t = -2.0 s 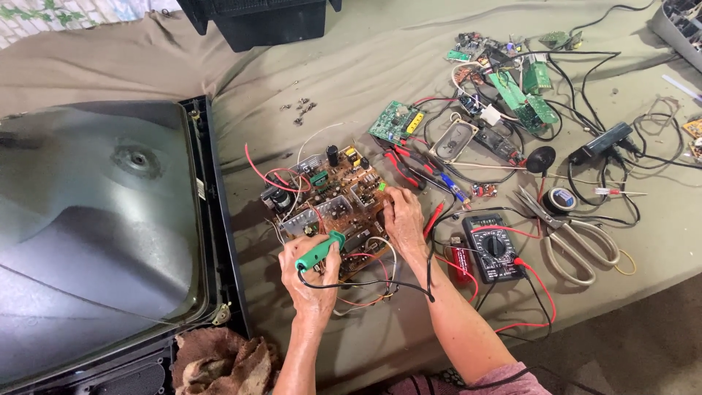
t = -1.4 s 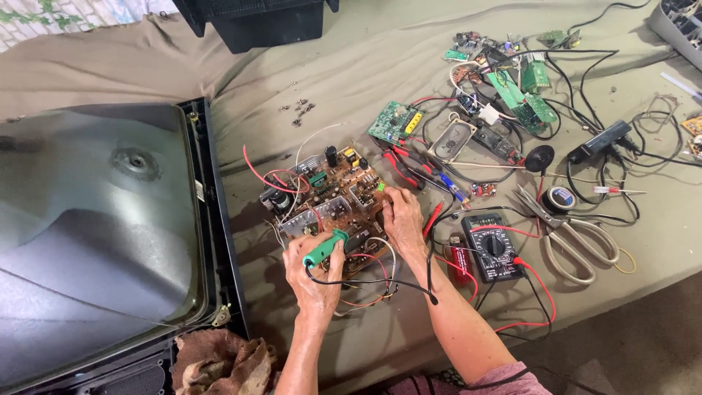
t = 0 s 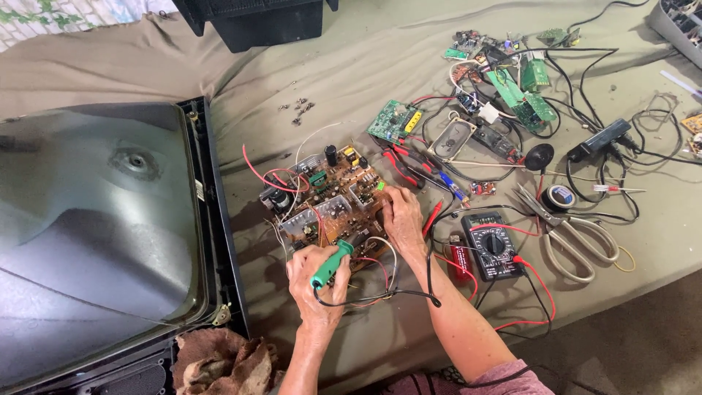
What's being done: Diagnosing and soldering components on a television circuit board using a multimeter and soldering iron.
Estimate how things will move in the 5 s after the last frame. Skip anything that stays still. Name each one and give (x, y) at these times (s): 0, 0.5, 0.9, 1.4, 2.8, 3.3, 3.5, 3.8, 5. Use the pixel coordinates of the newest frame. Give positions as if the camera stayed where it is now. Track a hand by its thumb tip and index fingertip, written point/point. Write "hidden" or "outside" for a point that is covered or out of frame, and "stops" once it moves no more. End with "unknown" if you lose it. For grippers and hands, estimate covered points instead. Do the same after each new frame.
green-handled soldering iron: (333, 260) (341, 265) (338, 265) (340, 263) (341, 247) (340, 244) (341, 242) (340, 241) (335, 248)
left hand: (346, 257)/(339, 252) (352, 257)/(346, 254) (348, 259)/(342, 255) (350, 256)/(345, 253) (351, 241)/(346, 237) (351, 238)/(345, 233) (351, 235)/(344, 231) (351, 234)/(345, 230) (343, 244)/(337, 237)

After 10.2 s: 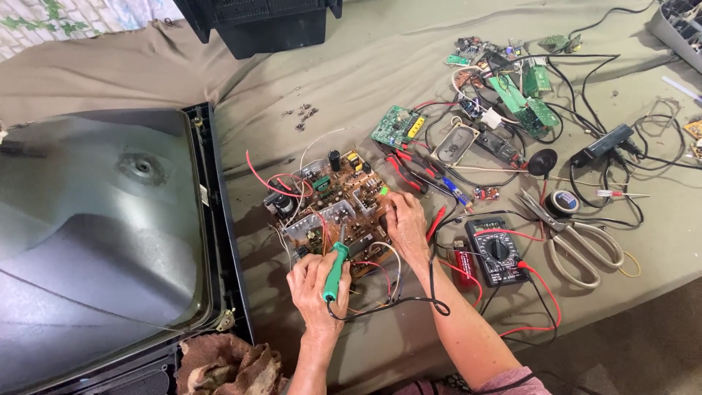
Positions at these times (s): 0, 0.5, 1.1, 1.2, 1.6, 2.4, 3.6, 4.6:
green-handled soldering iron: (337, 268) (335, 270) (337, 269) (336, 269) (339, 267) (340, 262) (335, 263) (353, 253)
left hand: (345, 262)/(339, 255) (343, 262)/(336, 257) (344, 263)/(338, 256) (345, 262)/(338, 256) (347, 262)/(341, 254) (349, 258)/(344, 250) (345, 258)/(341, 252) (363, 250)/(356, 242)

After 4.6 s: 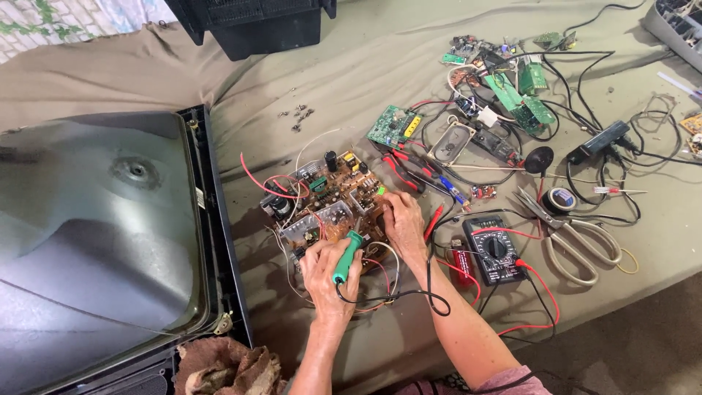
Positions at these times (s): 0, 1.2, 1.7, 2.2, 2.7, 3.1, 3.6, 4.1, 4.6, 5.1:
green-handled soldering iron: (349, 253) (351, 255) (349, 255) (348, 253) (344, 256) (329, 228) (337, 202) (350, 208) (352, 208) (357, 206)
left hand: (359, 250)/(352, 242) (361, 252)/(355, 245) (360, 253)/(353, 244) (356, 251)/(351, 242) (353, 253)/(348, 245) (335, 224)/(331, 215) (346, 199)/(340, 193) (358, 202)/(350, 196) (362, 204)/(354, 197) (365, 202)/(359, 197)

